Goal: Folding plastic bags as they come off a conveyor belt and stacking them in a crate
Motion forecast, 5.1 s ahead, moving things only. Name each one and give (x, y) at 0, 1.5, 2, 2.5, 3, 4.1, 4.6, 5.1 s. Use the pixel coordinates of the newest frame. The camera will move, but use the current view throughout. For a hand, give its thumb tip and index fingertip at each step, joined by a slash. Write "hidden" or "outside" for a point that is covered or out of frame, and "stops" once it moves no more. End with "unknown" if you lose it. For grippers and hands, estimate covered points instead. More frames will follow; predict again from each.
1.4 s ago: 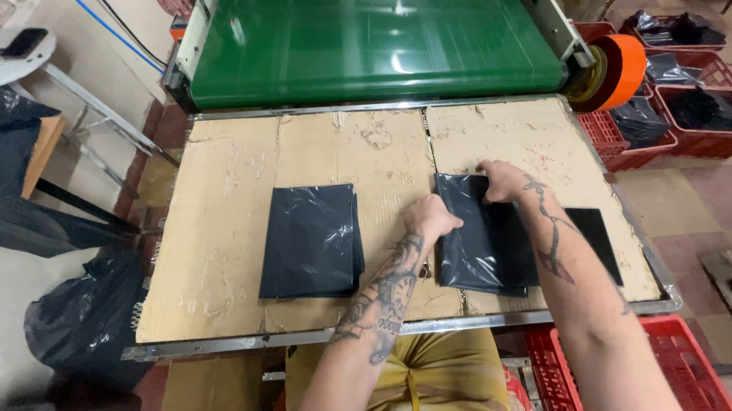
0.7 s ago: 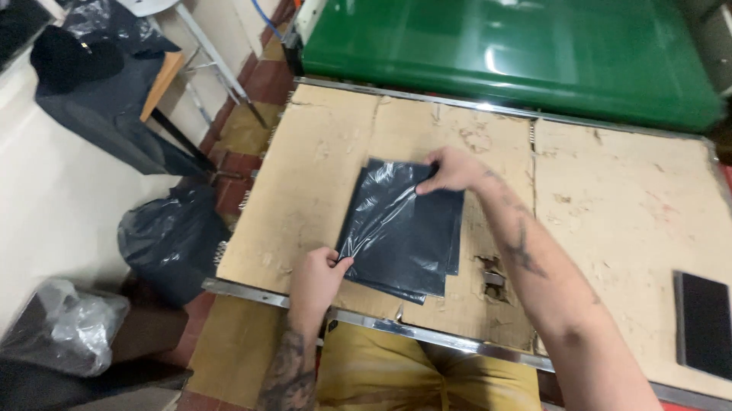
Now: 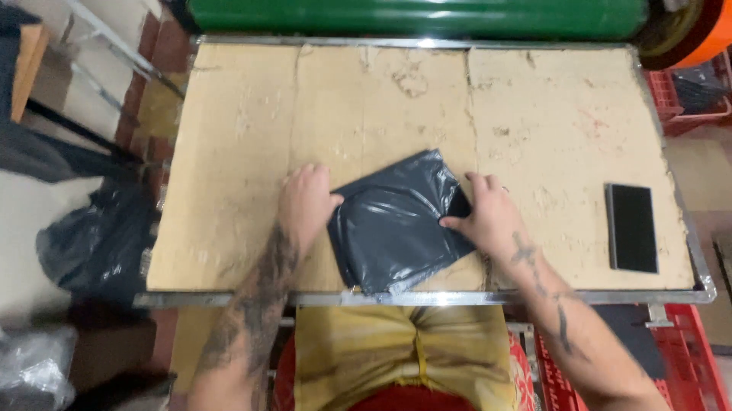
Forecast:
black plastic bag: (397, 223) (653, 283) outside (639, 336) stops
left hand: (341, 204)/(326, 182) (661, 285)/(663, 264) (551, 271)/(560, 259) (374, 234)/(360, 201) (365, 176)/(355, 160) (369, 166)/(358, 153) (380, 170)/(372, 148) (378, 189)/(373, 167)
right hand: (445, 227)/(468, 177) (618, 302)/(652, 296) outside outside/(711, 293) (445, 182)/(480, 146) (454, 165)/(479, 153) (449, 173)/(468, 141) (448, 178)/(463, 154)

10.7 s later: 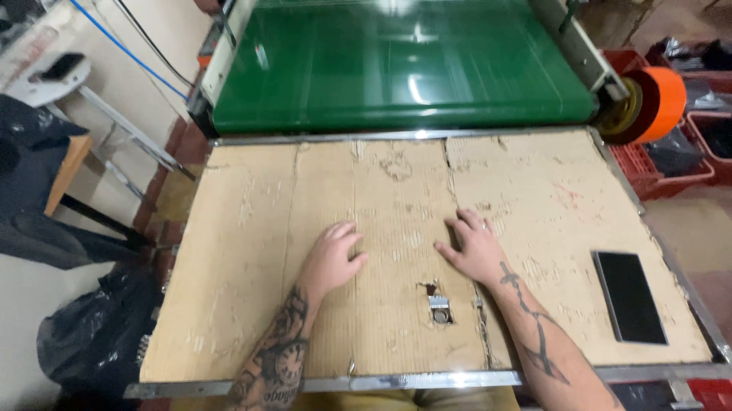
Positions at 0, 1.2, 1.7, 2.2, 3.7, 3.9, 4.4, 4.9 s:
left hand: (365, 259)/(362, 239) (365, 260)/(361, 242) (365, 259)/(362, 239) (367, 257)/(362, 241) (366, 257)/(362, 241) (366, 253)/(361, 240) (360, 144)/(358, 144) (333, 128)/(332, 127)
right hand: (436, 248)/(446, 224) (442, 245)/(452, 226) (458, 265)/(461, 243) (478, 262)/(487, 250) (410, 284)/(419, 277) (411, 266)/(418, 235) (441, 141)/(442, 139) (467, 131)/(470, 127)

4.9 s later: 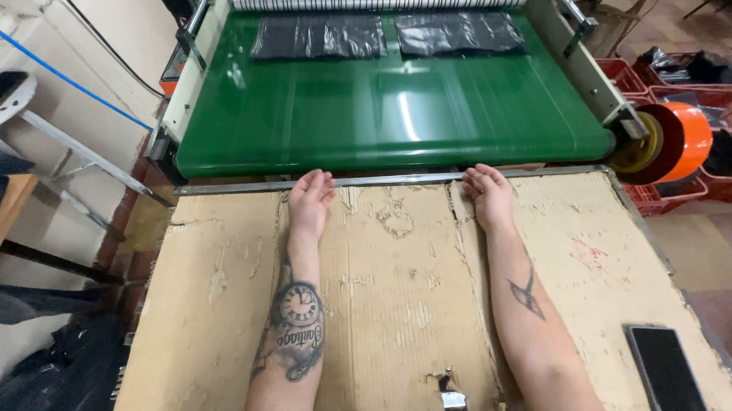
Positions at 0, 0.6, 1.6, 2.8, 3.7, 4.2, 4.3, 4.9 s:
black plastic bag: (318, 37) (319, 132) outside (328, 386) outside (349, 410) outside (416, 410)
black plastic bag: (460, 33) (501, 126) (514, 222) stops
left hand: (321, 174)/(320, 171) (309, 173)/(305, 174) outside (251, 268)/(251, 262) (342, 355)/(328, 317) outside outside outside
right hand: (474, 173)/(477, 167) (494, 181)/(503, 179) (451, 399)/(443, 384) (388, 264)/(399, 246) (363, 355)/(365, 314) (297, 331)/(322, 294) (317, 318)/(338, 290) (374, 345)/(350, 326)

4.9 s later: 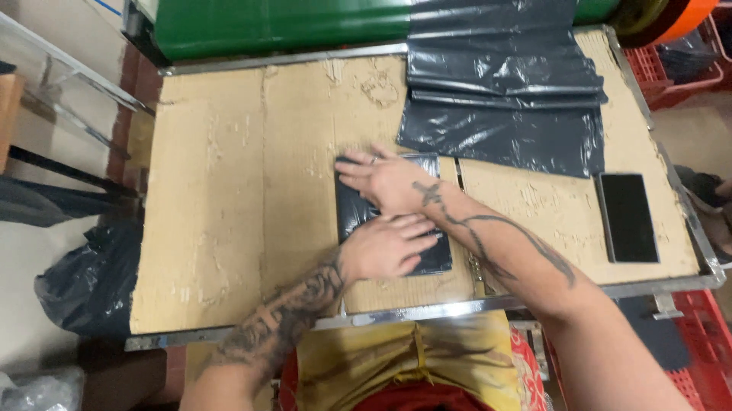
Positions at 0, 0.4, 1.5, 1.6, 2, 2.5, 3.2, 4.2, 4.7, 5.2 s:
black plastic bag: (391, 217) (391, 222) (271, 212) stops
black plastic bag: (503, 82) (503, 82) (545, 110) (544, 142) (546, 177) (497, 255) (473, 181) (462, 184) (485, 199) (489, 213)
left hand: (418, 258)/(436, 239) (361, 213)/(334, 222) (523, 206)/(528, 193) (510, 273)/(529, 216) (484, 223)/(491, 211) (340, 281)/(348, 260) (411, 105)/(396, 100) (403, 173)/(384, 142) (421, 197)/(417, 187) (514, 251)/(501, 213)
right hand: (362, 194)/(339, 179) (383, 182)/(388, 168) (543, 232)/(505, 208) (527, 218)/(504, 209) (522, 279)/(544, 240) (646, 307)/(631, 303) (545, 126)/(560, 116) (507, 177)/(542, 151) (440, 133)/(461, 126) (492, 182)/(489, 170)

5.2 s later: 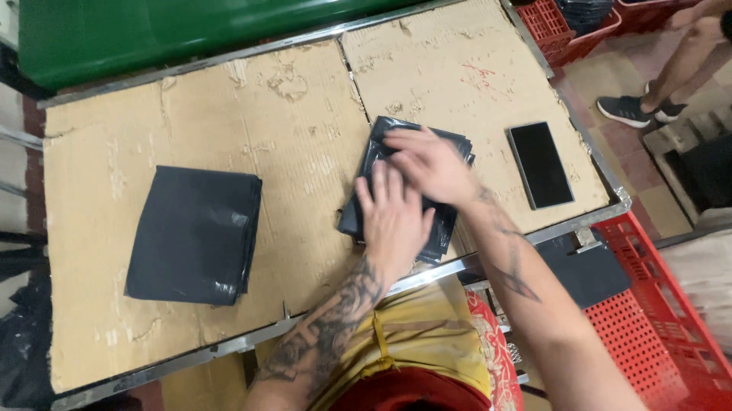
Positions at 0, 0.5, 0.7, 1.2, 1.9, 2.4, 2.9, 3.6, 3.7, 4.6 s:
black plastic bag: (194, 235) (212, 236) (258, 227) (310, 243) hidden hidden hidden hidden hidden hidden
black plastic bag: (407, 188) (415, 194) (407, 191) (488, 178) (325, 220) (323, 221) (336, 225) (693, 311) (697, 313) (597, 267)
left hand: (436, 220)/(418, 186) (169, 189)/(152, 204) (255, 175)/(249, 174) (355, 189)/(363, 134) (333, 209)/(319, 172) (317, 219)/(283, 177) (341, 218)/(333, 199) (522, 231)/(537, 190) (442, 197)/(447, 174) (246, 188)/(233, 179)
right hand: (404, 158)/(400, 147) (419, 163)/(422, 142) (426, 159)/(425, 142) (510, 162)/(523, 140) (307, 221)/(328, 168) (298, 239)/(324, 178) (359, 228)/(393, 171) (716, 321)/outside (730, 326)/outside (510, 135)/(506, 135)

